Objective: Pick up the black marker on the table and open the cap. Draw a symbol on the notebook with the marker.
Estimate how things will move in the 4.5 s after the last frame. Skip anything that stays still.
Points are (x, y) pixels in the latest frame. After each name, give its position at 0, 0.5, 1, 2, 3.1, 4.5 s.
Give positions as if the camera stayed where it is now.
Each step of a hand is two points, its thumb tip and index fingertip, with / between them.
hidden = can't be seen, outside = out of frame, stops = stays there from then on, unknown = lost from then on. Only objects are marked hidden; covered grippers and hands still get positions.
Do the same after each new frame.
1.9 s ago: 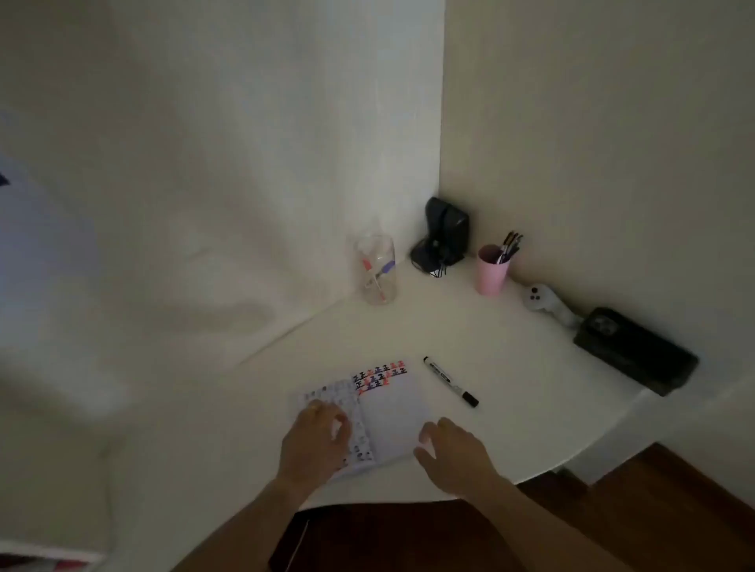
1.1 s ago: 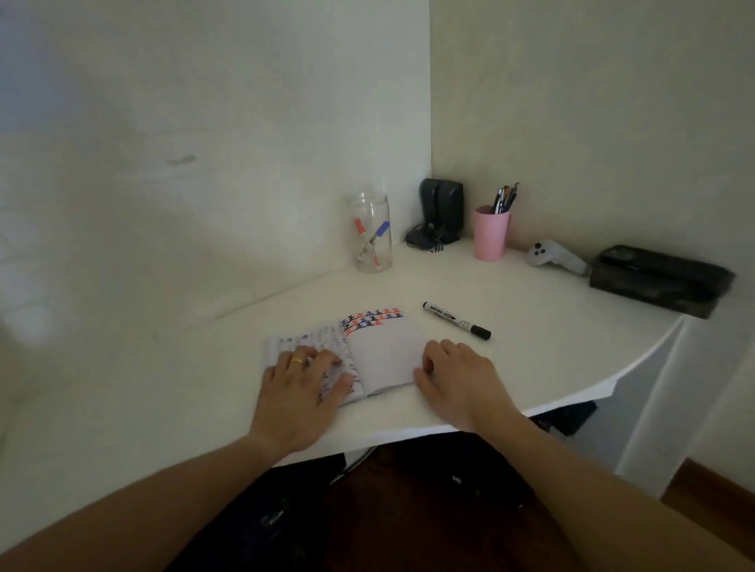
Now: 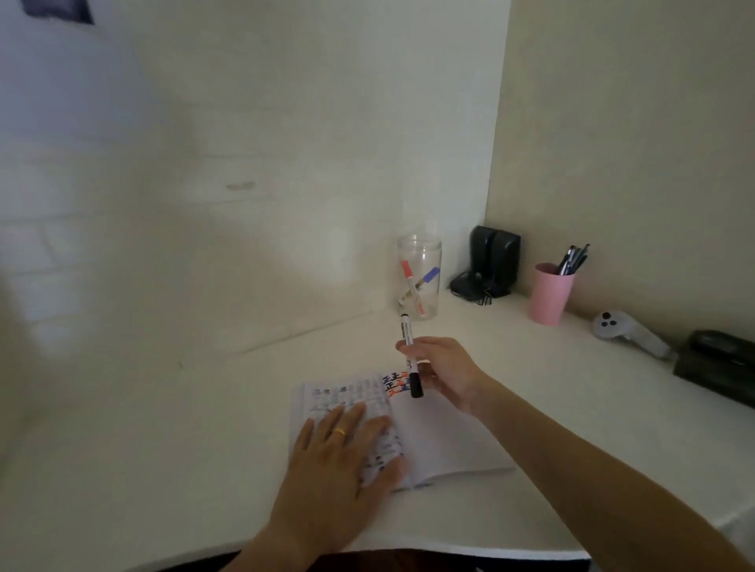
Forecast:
black whiteboard marker: (410, 354) (428, 348) (437, 341) (443, 342) (480, 352) (475, 369)
black marker cap: (416, 384) (421, 378) (401, 358) (414, 356) (398, 384) (400, 383)
left hand: (398, 462)/(389, 422) (410, 368)/(406, 354) (408, 363)/(404, 357) (411, 359)/(395, 370) (408, 382)/(410, 381) (406, 383)/(408, 381)
right hand: (401, 351)/(396, 354) (423, 341)/(418, 355) (425, 343)/(415, 342) (432, 332)/(419, 347) (453, 359)/(450, 358) (440, 381)/(442, 381)

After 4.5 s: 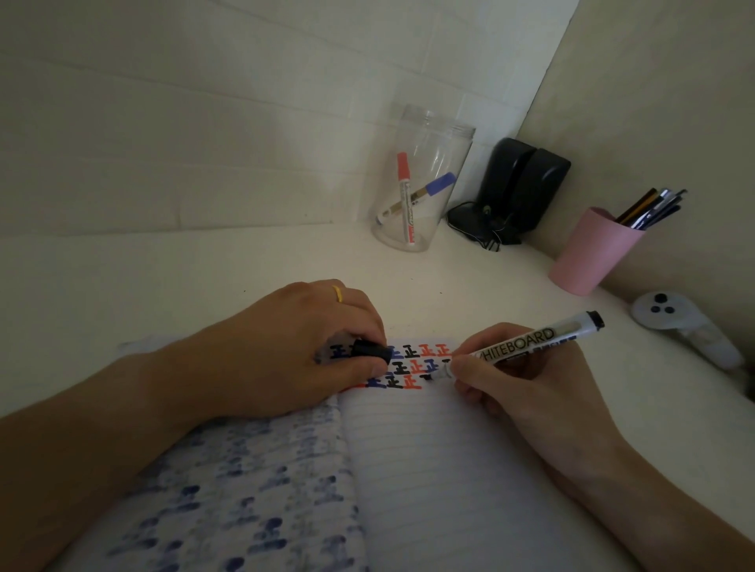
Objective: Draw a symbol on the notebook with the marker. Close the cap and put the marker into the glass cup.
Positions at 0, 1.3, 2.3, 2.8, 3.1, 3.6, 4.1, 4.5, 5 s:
black whiteboard marker: (510, 349) (517, 347) (521, 282) (478, 282) (458, 288) (458, 286) (453, 295) (454, 305) (440, 326)
black marker cap: (372, 350) (374, 350) (342, 242) (358, 280) (362, 283) (362, 281) (369, 284) (371, 293) (432, 218)
left hand: (390, 359)/(391, 352) (389, 360)/(390, 351) (337, 262)/(360, 234) (349, 305)/(349, 282) (350, 305)/(353, 282) (352, 303)/(356, 277) (355, 299)/(363, 279) (348, 289)/(366, 299) (352, 249)/(352, 210)
right hand: (452, 363)/(458, 365) (456, 367)/(462, 368) (511, 273)/(491, 263) (479, 280)/(457, 274) (465, 291)/(437, 281) (469, 289)/(451, 277) (458, 298)/(435, 283) (459, 315)/(435, 291) (431, 324)/(435, 245)

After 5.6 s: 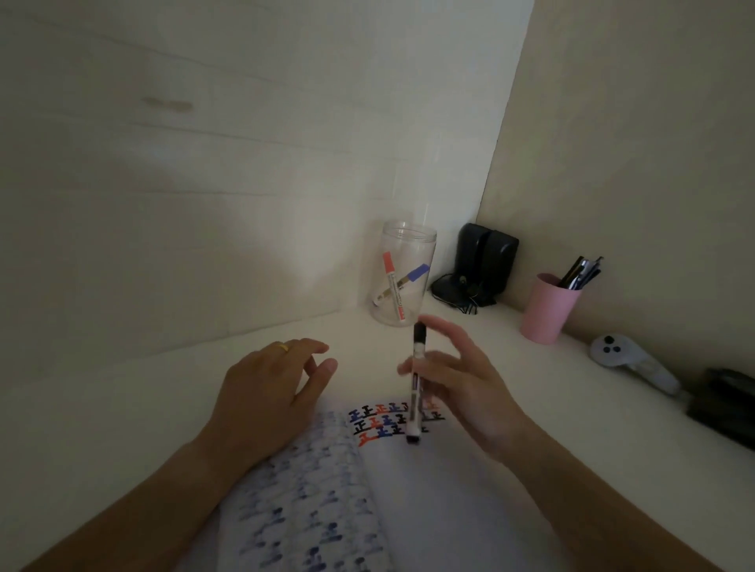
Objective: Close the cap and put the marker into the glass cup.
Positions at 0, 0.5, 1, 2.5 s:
black whiteboard marker: (416, 382) (429, 205) (402, 263) (405, 297)
black marker cap: (420, 333) (441, 180) hidden (416, 276)
left hand: (334, 359)/(333, 349) (330, 359)/(326, 348) (331, 357)/(327, 349) (377, 443)/(376, 408)
right hand: (415, 365)/(414, 321) (437, 197)/(446, 171) (421, 229)/(419, 223) (404, 448)/(403, 415)

